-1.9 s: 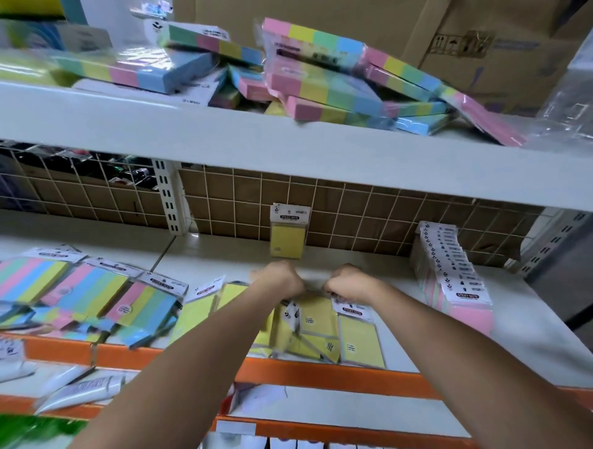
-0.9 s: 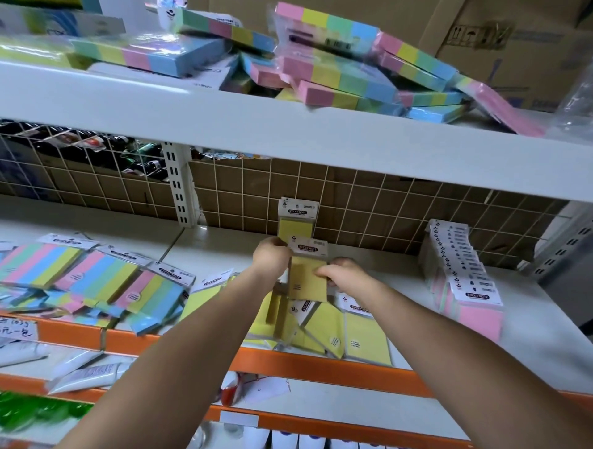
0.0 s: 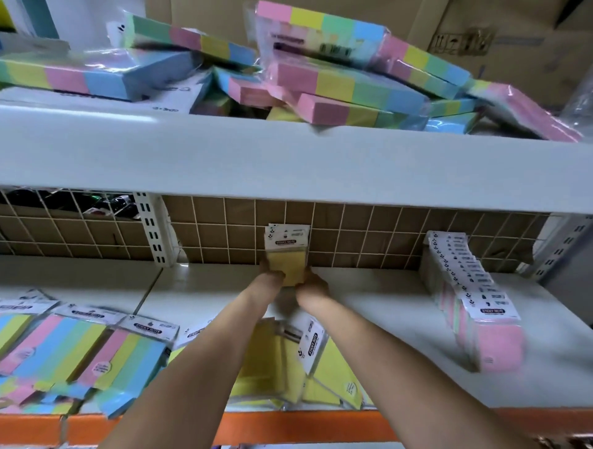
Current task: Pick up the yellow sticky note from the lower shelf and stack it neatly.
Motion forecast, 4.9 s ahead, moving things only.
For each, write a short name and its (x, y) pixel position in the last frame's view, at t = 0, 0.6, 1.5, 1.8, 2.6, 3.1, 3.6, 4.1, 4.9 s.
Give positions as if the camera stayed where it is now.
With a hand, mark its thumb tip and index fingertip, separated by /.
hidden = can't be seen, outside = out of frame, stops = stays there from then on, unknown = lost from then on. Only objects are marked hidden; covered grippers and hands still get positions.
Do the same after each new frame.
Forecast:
yellow sticky note pack: (332, 366) (332, 366) (332, 365) (336, 348) (317, 272) (289, 270) (290, 264) (289, 266) (294, 271)
yellow sticky note pack: (386, 387) (386, 387) (386, 387) (386, 387) (386, 387) (386, 387) (386, 387) (386, 387) (409, 390)
left hand: (281, 276)/(277, 269) (274, 281)/(271, 265) (313, 331)/(309, 333) (323, 309)/(326, 312) (300, 281)/(295, 294) unknown
right hand: (301, 281)/(304, 270) (303, 290)/(306, 276) (339, 331)/(339, 334) (337, 340)/(337, 331) (331, 273)/(325, 270) (300, 276)/(297, 272) (306, 289)/(303, 283) (309, 286)/(315, 268) (378, 345)/(420, 372)

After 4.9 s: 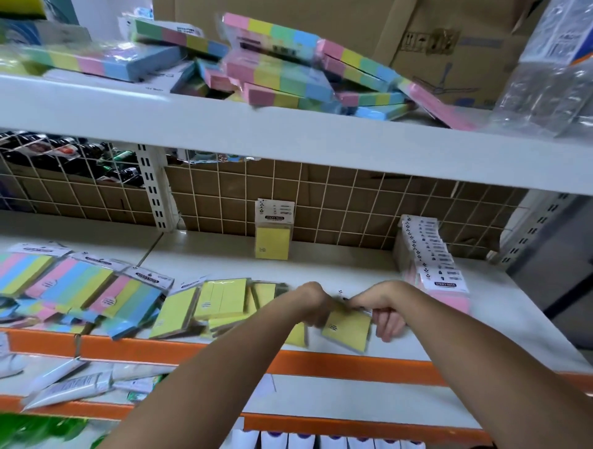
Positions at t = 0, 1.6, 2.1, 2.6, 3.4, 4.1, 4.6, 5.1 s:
yellow sticky note pack: (347, 326) (271, 239) (271, 237) (269, 240) (269, 240) hidden hidden hidden
yellow sticky note pack: (221, 298) (221, 298) (221, 298) (221, 298) (225, 292) (262, 245) (270, 235) (270, 241)
right hand: (341, 306)/(375, 330) (287, 257)/(301, 236) (282, 256)/(284, 250) (279, 263)/(278, 266) (225, 300)/(253, 294) (279, 250)/(283, 250) (291, 248)/(290, 252) (280, 262)/(289, 240)

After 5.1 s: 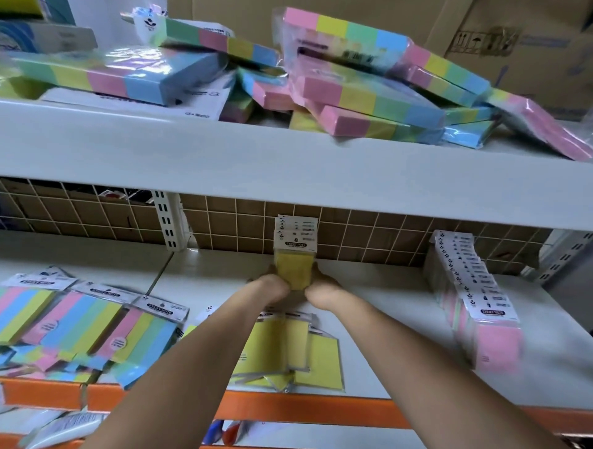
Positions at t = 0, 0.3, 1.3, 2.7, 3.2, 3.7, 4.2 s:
yellow sticky note pack: (262, 343) (262, 343) (256, 353) (295, 263) (295, 270) stops
left hand: (282, 282)/(269, 276) (279, 287)/(274, 291) (246, 317)/(241, 322) (287, 281)/(274, 278) (287, 277)/(278, 272) (280, 278)/(276, 280) (274, 284)/(272, 289)
right hand: (303, 285)/(311, 259) (307, 287)/(314, 257) (250, 338)/(288, 342) (300, 277)/(315, 254) (304, 287)/(307, 280) (302, 293)/(307, 272) (317, 303)/(314, 302)

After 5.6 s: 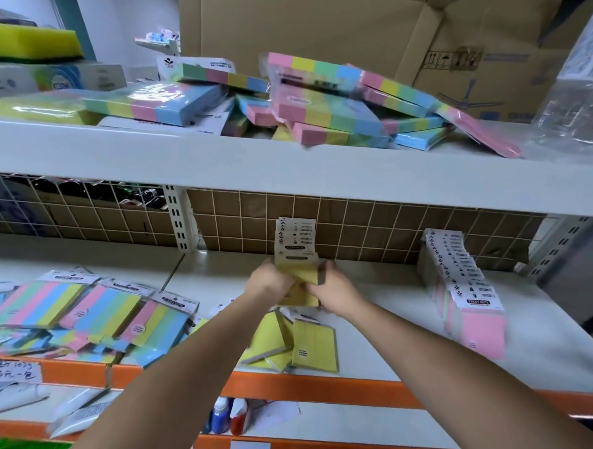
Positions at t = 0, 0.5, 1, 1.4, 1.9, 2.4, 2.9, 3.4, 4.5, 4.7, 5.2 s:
yellow sticky note pack: (314, 343) (314, 343) (314, 343) (314, 343) (314, 343) (316, 351) (319, 324) (302, 270) (297, 276) stops
left hand: (289, 277)/(279, 271) (279, 276)/(277, 267) (278, 284)/(277, 286) (276, 282)/(277, 284) (280, 285)/(273, 279) (293, 315)/(287, 311) (304, 305)/(300, 306) (294, 282)/(285, 270) (281, 283)/(281, 279) (273, 276)/(280, 279) (256, 297)/(247, 295)
right hand: (298, 285)/(315, 273) (310, 282)/(320, 261) (304, 281)/(317, 277) (302, 282)/(314, 286) (322, 297)/(326, 304) (305, 336)/(331, 349) (315, 323)/(330, 327) (318, 284)/(312, 273) (311, 291)/(316, 280) (314, 299)/(310, 299) (265, 330)/(276, 334)

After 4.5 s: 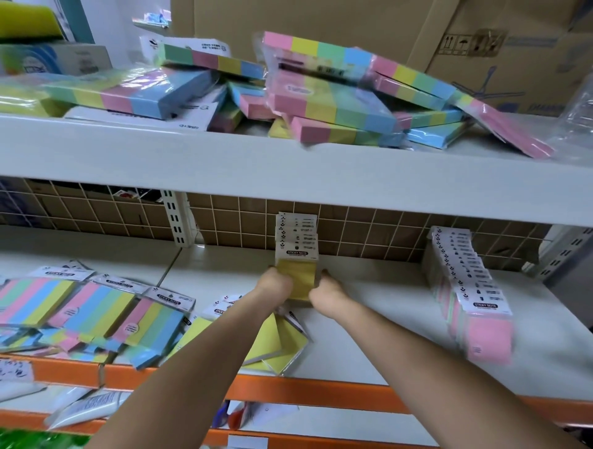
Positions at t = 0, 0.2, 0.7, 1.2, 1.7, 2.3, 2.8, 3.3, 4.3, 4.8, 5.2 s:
yellow sticky note pack: (266, 340) (266, 340) (259, 339) (271, 331) (300, 270) (297, 277) (296, 278) (295, 279) (295, 279) hidden hidden
yellow sticky note pack: (290, 344) (290, 344) (290, 344) (290, 344) (290, 344) (290, 344) (290, 344) (290, 344) (294, 349) (298, 287) (296, 286)
left hand: (281, 282)/(281, 278) (272, 275)/(279, 278) (254, 297)/(245, 293) (249, 298)/(240, 289) (281, 277)/(286, 281) (291, 308)/(269, 274) (280, 299)/(274, 282) (279, 304)/(277, 296) (281, 347)/(269, 332) (291, 310)/(282, 280) (296, 311)/(275, 271)
right hand: (311, 290)/(317, 278) (314, 299)/(311, 299) (263, 331)/(274, 336) (281, 325)/(291, 324) (313, 277)/(312, 268) (312, 289)/(311, 284) (306, 287)/(313, 281) (305, 303)/(318, 292) (305, 357)/(309, 334) (314, 310)/(318, 271) (306, 314)/(309, 269)

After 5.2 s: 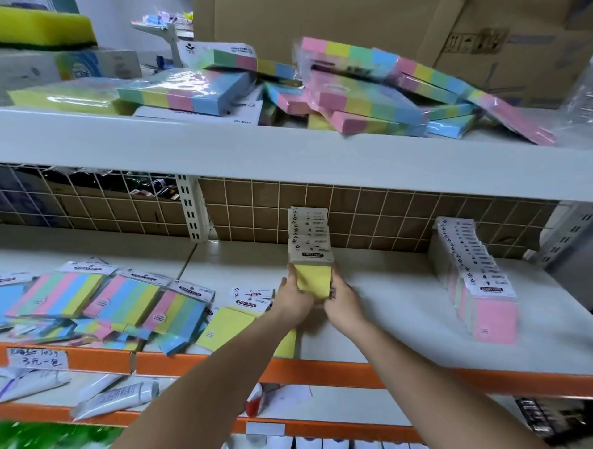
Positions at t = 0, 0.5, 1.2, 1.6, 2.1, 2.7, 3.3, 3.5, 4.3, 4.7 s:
yellow sticky note pack: (286, 343) (286, 343) (286, 343) (275, 337) (275, 334) (287, 337) (314, 293) (312, 285) (309, 279) (309, 279)
left hand: (313, 298)/(290, 262) (298, 297)/(297, 284) (262, 277)/(273, 277) (252, 303)/(247, 296) (256, 313)/(259, 297) (262, 312)/(255, 296) (296, 301)/(291, 301) (292, 295)/(287, 294) (293, 291)/(285, 292) (282, 291)/(276, 280)
right hand: (322, 302)/(322, 260) (322, 294)/(326, 287) (331, 297)/(331, 290) (292, 329)/(296, 327) (286, 333)/(288, 330) (301, 331)/(305, 334) (328, 299)/(338, 300) (324, 292)/(330, 295) (321, 297)/(329, 291) (328, 297)/(339, 288)

